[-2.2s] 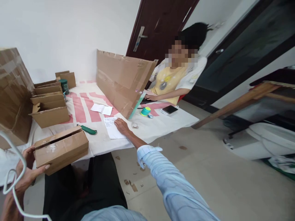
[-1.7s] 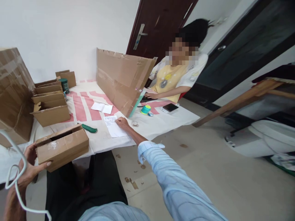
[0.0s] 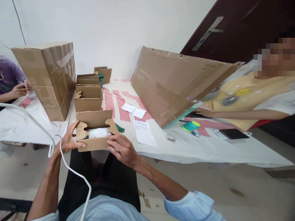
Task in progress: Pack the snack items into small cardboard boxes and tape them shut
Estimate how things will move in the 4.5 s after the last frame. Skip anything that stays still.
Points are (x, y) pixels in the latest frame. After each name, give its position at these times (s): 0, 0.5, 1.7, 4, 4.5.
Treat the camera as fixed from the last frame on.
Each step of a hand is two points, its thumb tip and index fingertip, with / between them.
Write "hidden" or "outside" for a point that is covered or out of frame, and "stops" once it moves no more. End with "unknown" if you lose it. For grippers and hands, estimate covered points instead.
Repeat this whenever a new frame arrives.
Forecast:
small cardboard box (pink pack's box): (96, 132) (97, 132) (96, 132) (104, 141) (104, 141)
pink and white soft pack: (99, 133) (99, 133) hidden (86, 99) (87, 103)
left hand: (85, 144)/(79, 120) (85, 145)/(79, 121) (86, 145)/(79, 120) (82, 102)/(77, 94) (86, 108)/(82, 98)
right hand: (109, 145)/(105, 141) (116, 123)/(109, 120) unknown

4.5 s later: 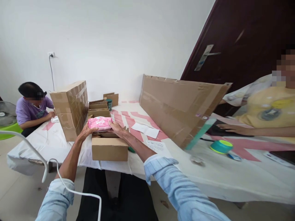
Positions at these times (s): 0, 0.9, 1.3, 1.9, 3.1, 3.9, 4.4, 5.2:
small cardboard box (pink pack's box): (110, 146) (110, 146) (110, 146) (111, 153) (125, 168) (131, 168) (131, 167) (112, 132)
pink and white soft pack: (100, 124) (103, 105) (102, 104) (86, 118) (100, 133) (102, 127) (101, 123) (98, 120)
left hand: (99, 128)/(96, 120) (101, 113)/(90, 95) (96, 114)/(86, 92) (84, 122)/(74, 112) (96, 138)/(94, 129) (101, 130)/(100, 125) (98, 127)/(100, 120) (92, 147)/(93, 148)

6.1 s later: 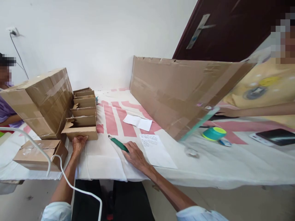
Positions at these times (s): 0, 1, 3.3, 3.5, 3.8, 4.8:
small taped cardboard box (red snack inside): (41, 155) (41, 155) (72, 163) (81, 165) (81, 164) (95, 165)
green utility knife: (118, 144) (118, 143) (118, 152) (118, 152) (119, 148) hidden
left hand: (87, 136)/(86, 141) (92, 136)/(92, 133) (58, 157)/(53, 152) (66, 167)/(60, 151) (68, 175)/(63, 148) (83, 188)/(72, 156)

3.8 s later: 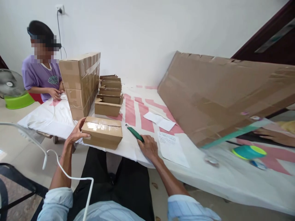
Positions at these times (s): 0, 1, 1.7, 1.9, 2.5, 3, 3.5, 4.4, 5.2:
small taped cardboard box (red snack inside): (102, 133) (113, 137) (114, 135) (112, 134) (112, 137) (113, 134) (107, 133) stops
small white sticker: hidden hidden (100, 132) (106, 130) (107, 126) (117, 119) (156, 120) hidden hidden
left hand: (91, 136)/(87, 118) (101, 149)/(94, 126) (105, 149)/(99, 126) (110, 149)/(104, 124) (115, 150)/(108, 123) (101, 146)/(97, 124) (97, 138)/(90, 122) (96, 135)/(91, 122) (98, 136)/(90, 122)
right hand: (139, 140)/(139, 137) (130, 130)/(130, 125) (134, 130)/(133, 126) (113, 128)/(109, 124) (109, 130)/(112, 135) (117, 118)/(119, 122) (155, 120)/(154, 123) (170, 140)/(167, 140) (169, 142)/(165, 144)

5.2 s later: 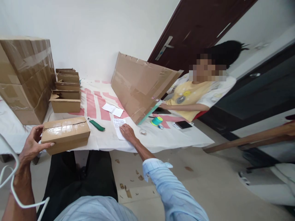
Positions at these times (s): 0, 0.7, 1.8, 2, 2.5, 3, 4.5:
small taped cardboard box (red snack inside): (65, 135) (66, 135) (68, 138) (68, 139) stops
left hand: (55, 142)/(45, 129) (54, 143)/(46, 129) (53, 144)/(49, 132) (53, 145)/(49, 132) (53, 147)/(49, 133) (53, 148)/(49, 135) (50, 154)/(45, 140)
right hand: (120, 128)/(119, 131) (120, 130)/(118, 132) (98, 129)/(97, 127) (98, 131)/(99, 130) (99, 131)/(99, 130) (100, 131)/(99, 130) (88, 129)/(84, 125)

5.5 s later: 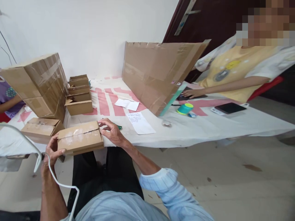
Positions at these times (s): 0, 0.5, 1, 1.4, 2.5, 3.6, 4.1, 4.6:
small taped cardboard box (red snack inside): (80, 138) (86, 139) (87, 141) (86, 141) (85, 139) (84, 136) (84, 136) (87, 136)
green utility knife: (119, 128) (114, 126) (111, 126) (92, 127) (98, 123) hidden hidden hidden
left hand: (65, 149)/(61, 136) (73, 147)/(70, 136) (75, 149)/(70, 137) (76, 149)/(71, 137) (76, 146)/(70, 136) (71, 151)/(65, 128) (77, 151)/(66, 129) (77, 152)/(66, 129)
right hand: (99, 130)/(96, 124) (102, 127)/(100, 124) (112, 128)/(113, 128) (92, 128)/(92, 129) (95, 126)/(103, 123) (101, 134)/(100, 136) (100, 139)/(97, 139) (103, 127)/(104, 128)

